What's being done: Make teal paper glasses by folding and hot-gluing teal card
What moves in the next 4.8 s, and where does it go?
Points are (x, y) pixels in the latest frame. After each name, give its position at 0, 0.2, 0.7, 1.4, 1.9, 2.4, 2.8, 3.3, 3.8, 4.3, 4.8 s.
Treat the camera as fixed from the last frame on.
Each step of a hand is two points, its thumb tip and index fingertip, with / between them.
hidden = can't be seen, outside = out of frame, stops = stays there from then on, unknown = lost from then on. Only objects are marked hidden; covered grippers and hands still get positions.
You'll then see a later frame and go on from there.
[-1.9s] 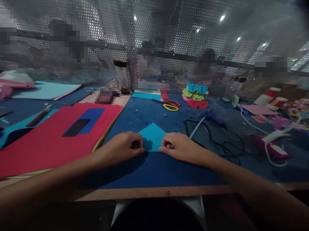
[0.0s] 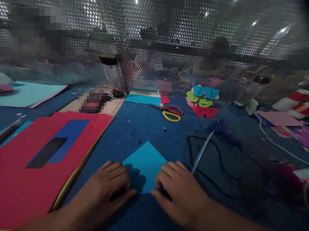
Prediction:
teal card triangle: (147, 172) (147, 172) (146, 173) (147, 172) (149, 168) (150, 159) (147, 160) (147, 157) (150, 125) (149, 135) (149, 136)
left hand: (134, 186)/(124, 194) (134, 187)/(124, 196) (134, 188)/(125, 197) (136, 193)/(126, 197) (138, 184)/(129, 190) (141, 173)/(134, 177) (139, 176)/(131, 181) (134, 172)/(134, 173) (142, 141)/(138, 141) (145, 144)/(141, 146) (146, 143)/(141, 145)
right hand: (153, 191)/(159, 192) (155, 189)/(160, 191) (157, 191)/(161, 193) (156, 191)/(161, 193) (154, 185)/(162, 186) (156, 177)/(164, 175) (155, 180)/(162, 178) (161, 172)/(162, 171) (159, 142)/(161, 142) (157, 144)/(160, 146) (155, 144)/(160, 146)

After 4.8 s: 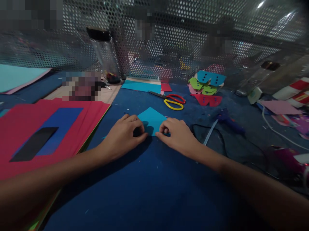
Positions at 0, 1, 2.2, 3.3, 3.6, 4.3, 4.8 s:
right hand: (157, 133)/(163, 135) (163, 133)/(164, 134) (171, 133)/(172, 134) (180, 133)/(181, 134) (182, 133)/(183, 134) (190, 132)/(186, 133) (194, 131)/(186, 131)

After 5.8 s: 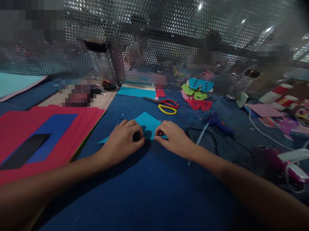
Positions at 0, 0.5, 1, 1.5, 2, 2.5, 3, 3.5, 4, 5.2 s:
left hand: (144, 137)/(141, 138) (141, 137)/(137, 139) (138, 138)/(133, 139) (135, 138)/(130, 140) (133, 138)/(128, 141) (131, 139)/(127, 141) (128, 140)/(123, 141) (127, 141)/(123, 142) (127, 140)/(122, 142) (123, 140)/(117, 142)

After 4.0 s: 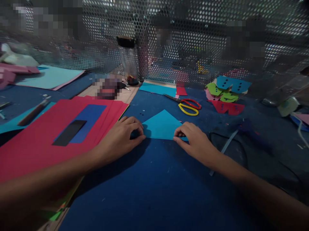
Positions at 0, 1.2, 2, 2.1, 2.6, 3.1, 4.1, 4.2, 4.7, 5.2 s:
left hand: (147, 136)/(142, 137) (143, 135)/(138, 137) (139, 135)/(134, 136) (138, 135)/(133, 137) (136, 135)/(131, 136) (133, 134)/(129, 135) (133, 133)/(127, 134) (133, 134)/(126, 135) (132, 134)/(123, 135) (128, 133)/(127, 132)

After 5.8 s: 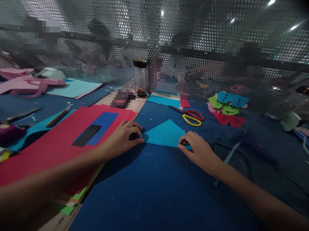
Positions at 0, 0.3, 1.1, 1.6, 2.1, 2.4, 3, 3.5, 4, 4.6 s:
left hand: (146, 140)/(141, 140) (145, 139)/(141, 138) (151, 140)/(146, 141) (151, 140)/(146, 142) (156, 142)/(149, 141) (158, 142)/(149, 141) (162, 143)/(152, 140) (160, 143)/(152, 139) (156, 141)/(151, 139) (152, 140)/(151, 140)

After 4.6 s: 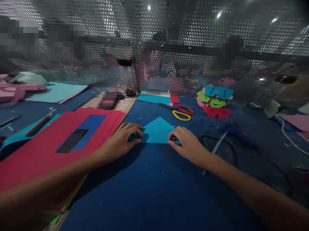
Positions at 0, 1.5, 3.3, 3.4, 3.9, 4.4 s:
left hand: (142, 138)/(141, 139) (128, 138)/(134, 131) (125, 137)/(129, 133) (125, 135)/(129, 133) (135, 144)/(139, 141) (135, 143)/(139, 141)
right hand: (169, 141)/(170, 142) (173, 141)/(171, 142) (202, 141)/(184, 136) (201, 137)/(184, 134) (176, 144)/(174, 141) (177, 140)/(175, 141)

